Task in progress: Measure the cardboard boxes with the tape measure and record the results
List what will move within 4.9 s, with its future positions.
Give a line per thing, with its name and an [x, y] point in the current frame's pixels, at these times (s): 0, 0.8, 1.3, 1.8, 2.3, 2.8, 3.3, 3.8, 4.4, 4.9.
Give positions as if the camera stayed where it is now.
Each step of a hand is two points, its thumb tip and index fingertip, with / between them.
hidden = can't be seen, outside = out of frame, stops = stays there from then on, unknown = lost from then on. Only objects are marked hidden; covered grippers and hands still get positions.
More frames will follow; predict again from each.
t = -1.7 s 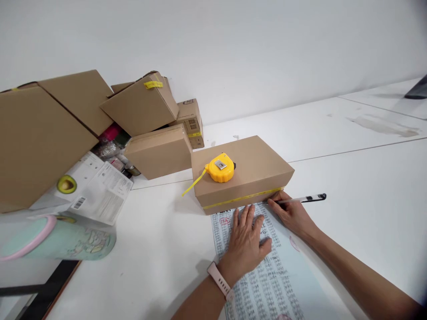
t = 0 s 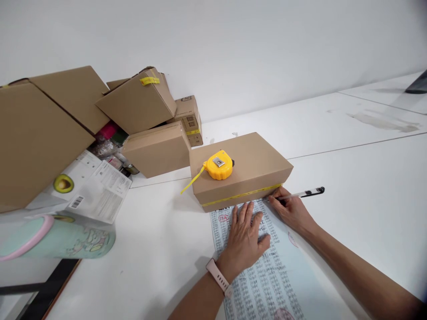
black and white pen: [297, 195] [296, 195] [296, 196] [296, 195] [297, 195] [296, 195] [315, 222] [295, 225] stops
yellow tape measure: [220, 165] [220, 165] [220, 165] [220, 165] [220, 165] [220, 165] [220, 165] [217, 163] [218, 161] [176, 171]
left hand: [269, 236]/[263, 215] [269, 235]/[263, 215] [269, 235]/[263, 215] [269, 236]/[263, 215] [268, 235]/[263, 215] [269, 235]/[263, 215] [266, 233]/[266, 217] [233, 174]/[206, 151] [213, 152]/[206, 147] [171, 164]/[172, 163]
right hand: [269, 197]/[272, 202] [268, 196]/[272, 201] [269, 196]/[273, 202] [269, 197]/[272, 201] [271, 196]/[274, 201] [271, 196]/[275, 201] [291, 205]/[287, 202] [320, 203]/[312, 190] [277, 132]/[268, 157] [270, 140]/[274, 152]

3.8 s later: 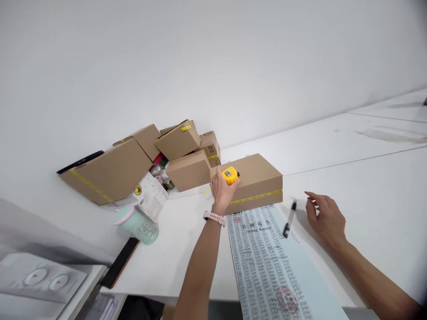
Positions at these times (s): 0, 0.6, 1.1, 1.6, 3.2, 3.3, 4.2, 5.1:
yellow tape measure: [230, 175] [229, 172] [202, 182] [203, 181] [250, 206] [254, 203] [215, 215] [229, 223]
left hand: [239, 180]/[221, 166] [222, 164]/[220, 163] [199, 176]/[199, 176] unknown
right hand: [311, 203]/[304, 194] [257, 152]/[256, 167] [267, 158]/[271, 166] [267, 158]/[270, 165] [247, 151]/[244, 155] [240, 154]/[238, 158] unknown

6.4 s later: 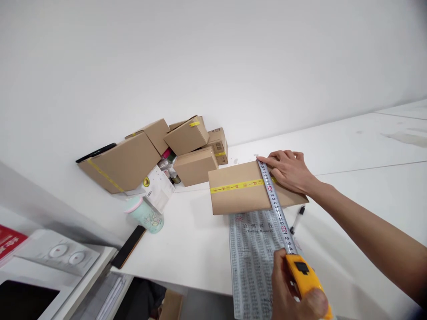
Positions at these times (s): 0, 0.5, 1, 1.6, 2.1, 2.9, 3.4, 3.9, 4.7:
black and white pen: [297, 220] [297, 220] [297, 220] [297, 220] [297, 220] [291, 222] [297, 225] [315, 200] [304, 196]
yellow tape measure: [308, 283] [295, 293] [201, 222] [218, 207] [252, 267] [233, 173] stops
cardboard box with yellow tape stripe: [255, 187] [256, 188] [250, 190] [252, 179] stops
left hand: [325, 298]/[296, 260] [304, 297]/[286, 267] [198, 216]/[201, 209] [221, 202]/[218, 199] [256, 305]/[259, 251] [238, 179]/[237, 166] [259, 277]/[257, 240] [281, 268]/[275, 238] [281, 224]/[279, 210]
right hand: [273, 166]/[257, 158] [275, 166]/[263, 153] [279, 174]/[282, 163] [281, 185]/[285, 173] [354, 171]/[339, 169] [305, 218]/[291, 213] [313, 221]/[307, 224] [296, 200]/[295, 203] [280, 198]/[284, 202]

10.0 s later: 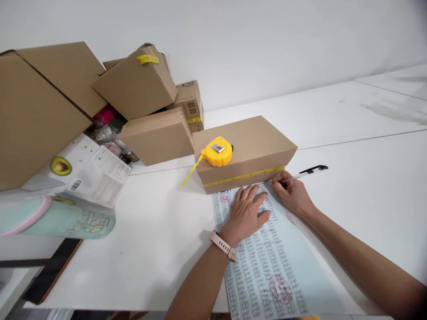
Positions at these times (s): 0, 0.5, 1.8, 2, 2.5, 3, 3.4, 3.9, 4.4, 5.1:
black and white pen: [300, 174] [297, 219] [292, 228] stops
yellow tape measure: [218, 151] [218, 151] [227, 161] [179, 147] [171, 151] [178, 150] [210, 214] [250, 189] [251, 184] [187, 191]
left hand: [269, 212]/[267, 194] [270, 211]/[269, 196] [232, 161]/[223, 156] [171, 138]/[178, 143] unknown
right hand: [274, 181]/[277, 185] [288, 198]/[277, 194] [289, 137]/[273, 168] [302, 102]/[301, 118] [270, 125]/[273, 135] [267, 128]/[274, 138] [266, 94]/[276, 106] [240, 108]/[233, 118] [228, 128]/[229, 130] [299, 126]/[273, 131]

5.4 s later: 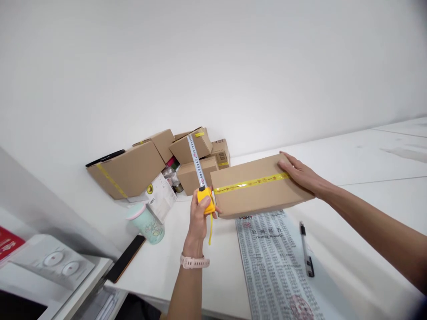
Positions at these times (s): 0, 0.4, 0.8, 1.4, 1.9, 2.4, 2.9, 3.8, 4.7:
yellow tape measure: [206, 200] [235, 242] [296, 279] [314, 284] [309, 285] [216, 247] [220, 211] [262, 251] [240, 181]
cardboard box with yellow tape stripe: [258, 186] [262, 195] [260, 197] [260, 199] [260, 199] [263, 209] [256, 190] [262, 187] [262, 187]
left hand: [210, 197]/[209, 191] [248, 244]/[233, 222] [312, 284]/[287, 252] [342, 306]/[301, 264] [339, 309]/[296, 260] [218, 247]/[212, 231] [224, 207]/[218, 202] [273, 279]/[265, 232] [250, 193]/[248, 182]
right hand: [279, 161]/[279, 157] [279, 169]/[276, 166] [280, 172]/[264, 166] [276, 174]/[258, 171] [277, 173]/[258, 171] [283, 179]/[284, 170] [282, 189]/[286, 179] [321, 195]/[314, 201] [307, 229]/[307, 234]

